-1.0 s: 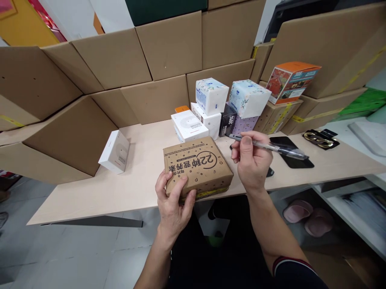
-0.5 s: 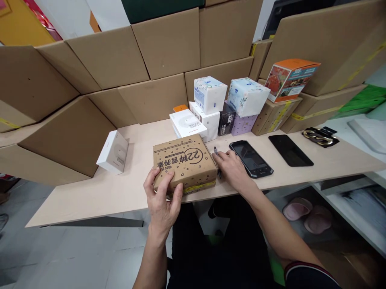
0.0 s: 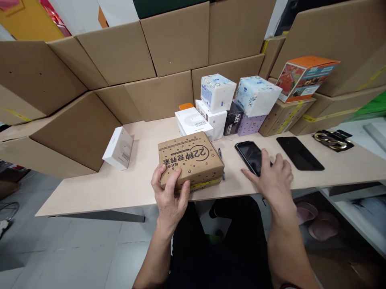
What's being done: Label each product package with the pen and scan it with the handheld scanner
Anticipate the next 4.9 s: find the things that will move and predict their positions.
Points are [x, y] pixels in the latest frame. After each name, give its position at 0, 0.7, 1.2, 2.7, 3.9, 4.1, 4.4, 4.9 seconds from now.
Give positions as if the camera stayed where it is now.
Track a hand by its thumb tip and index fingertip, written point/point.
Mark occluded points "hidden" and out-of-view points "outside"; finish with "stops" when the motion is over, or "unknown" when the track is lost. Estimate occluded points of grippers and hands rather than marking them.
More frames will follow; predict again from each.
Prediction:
brown printed cardboard box with yellow tape: [191, 162] [192, 166] [183, 171] [183, 171] [183, 171] [185, 167] [187, 164] [154, 154]
rugged black handheld scanner: [253, 158] [259, 163] [240, 182] [222, 184] [257, 161] [257, 160] [262, 162] [262, 162]
left hand: [185, 181]/[180, 170] [184, 185]/[176, 173] [203, 191]/[214, 175] [200, 176]/[211, 173] [183, 192]/[177, 182] [183, 186]/[166, 170] [181, 185]/[166, 169] [157, 170]/[139, 152]
right hand: [243, 167]/[261, 150] [251, 173]/[273, 156] [232, 199]/[264, 173] [221, 199]/[248, 176] [252, 168]/[270, 155] [252, 168]/[268, 157] [218, 184]/[222, 162] [177, 183]/[178, 161]

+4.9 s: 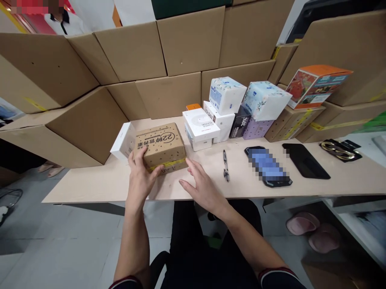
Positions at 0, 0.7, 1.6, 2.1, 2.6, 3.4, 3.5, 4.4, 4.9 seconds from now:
brown printed cardboard box with yellow tape: [161, 149] [169, 129] stops
white power bank box: [122, 142] [125, 139] [181, 176] [199, 168] [198, 165] [196, 156] [196, 156] [198, 166] [196, 166]
left hand: [162, 166]/[146, 147] [142, 146]/[122, 133] [153, 178]/[149, 169] [164, 169]/[165, 162] [171, 182]/[165, 166] [178, 175]/[173, 159] [179, 176]/[172, 158] [175, 172]/[166, 158] [175, 175]/[163, 158]
right hand: [182, 180]/[184, 158] [209, 180]/[207, 174] [211, 185]/[214, 168] [221, 183]/[225, 170] [222, 183]/[227, 165] [218, 171]/[220, 155] [216, 173]/[218, 156] [221, 172]/[225, 155] [217, 173]/[225, 156]

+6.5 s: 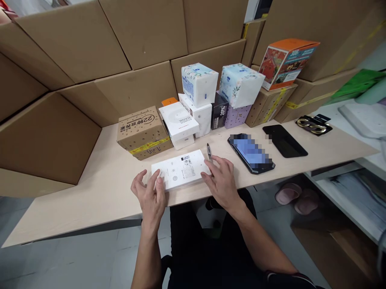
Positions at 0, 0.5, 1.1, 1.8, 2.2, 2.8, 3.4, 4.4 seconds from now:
pen: [210, 156] [210, 156] [210, 156] [210, 156] [217, 163] [212, 155] [206, 156] [204, 163]
left hand: [160, 179]/[161, 171] [160, 180]/[160, 173] [162, 180]/[161, 173] [168, 181]/[163, 171] [168, 183]/[165, 175] [201, 179]/[200, 169] stops
right hand: [203, 173]/[204, 162] [238, 155]/[258, 136] [232, 147]/[243, 131] [221, 157]/[212, 152] [221, 157]/[219, 159] [201, 154]/[202, 157] [198, 155]/[198, 159] [223, 157]/[218, 144]

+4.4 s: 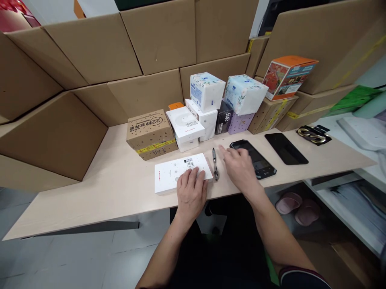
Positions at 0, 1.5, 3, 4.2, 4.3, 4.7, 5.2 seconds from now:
rugged black handheld scanner: [253, 159] [202, 181] [202, 181] [246, 158] stops
white power bank box: [182, 173] [174, 176] [174, 176] [183, 173] [183, 172] [176, 173] [86, 181]
left hand: [204, 181]/[205, 172] [186, 180]/[196, 174] [185, 179]/[197, 174] [160, 182]/[154, 172] [154, 178]/[150, 172] [151, 183]/[148, 173] [89, 200]/[39, 203]
right hand: [226, 161]/[222, 148] [201, 195]/[216, 177] [202, 193]/[218, 175] [234, 163]/[241, 152] [217, 170]/[219, 162] [201, 181]/[203, 168] [218, 171]/[217, 165]

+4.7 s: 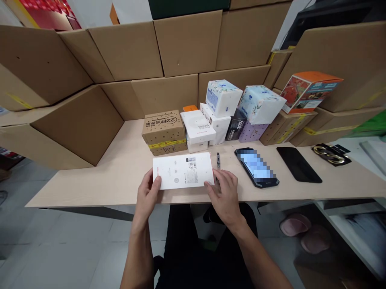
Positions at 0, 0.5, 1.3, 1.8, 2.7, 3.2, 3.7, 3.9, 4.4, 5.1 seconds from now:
brown printed cardboard box with yellow tape: [164, 132] [164, 132] [166, 131] [162, 151] [183, 168] [181, 169] [186, 171] [188, 170] [184, 170] [178, 175]
white power bank box: [183, 171] [102, 165] [118, 148] stops
left hand: [160, 177]/[157, 167] [103, 183]/[63, 177] [147, 122]/[150, 125] [151, 170]/[142, 154] [148, 191]/[155, 172] [162, 202]/[151, 182] [169, 201]/[147, 179] [170, 198]/[158, 177] [159, 191]/[161, 180] [158, 203]/[141, 188]
right hand: [207, 182]/[211, 170] [225, 175]/[224, 168] [225, 175]/[222, 172] [205, 178]/[207, 165] [219, 197]/[215, 170] [224, 198]/[216, 170] [221, 195]/[213, 170] [220, 196]/[214, 171] [217, 200]/[212, 171] [225, 204]/[212, 172]

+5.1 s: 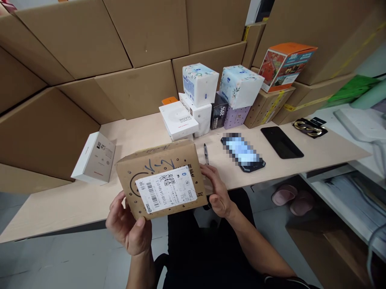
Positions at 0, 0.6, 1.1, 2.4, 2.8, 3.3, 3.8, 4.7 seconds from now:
brown printed cardboard box with yellow tape: [162, 179] [165, 173] [166, 174] [169, 175] [177, 175] [175, 175] [175, 174] [174, 172]
pen: [206, 155] [206, 155] [206, 155] [218, 156] [228, 131] [200, 128] [195, 130] [243, 141]
left hand: [144, 214]/[117, 205] [148, 205]/[120, 202] [150, 204]/[123, 202] [166, 201]/[162, 190] [178, 200]/[166, 179] [181, 199]/[167, 177] [182, 198]/[167, 178] [176, 193]/[164, 173]
right hand: [212, 201]/[198, 168] [210, 194]/[198, 171] [210, 193]/[198, 171] [215, 157]/[212, 155] [212, 132]/[204, 129] [179, 131]/[182, 142] [176, 135]/[183, 148] [219, 132]/[214, 126]

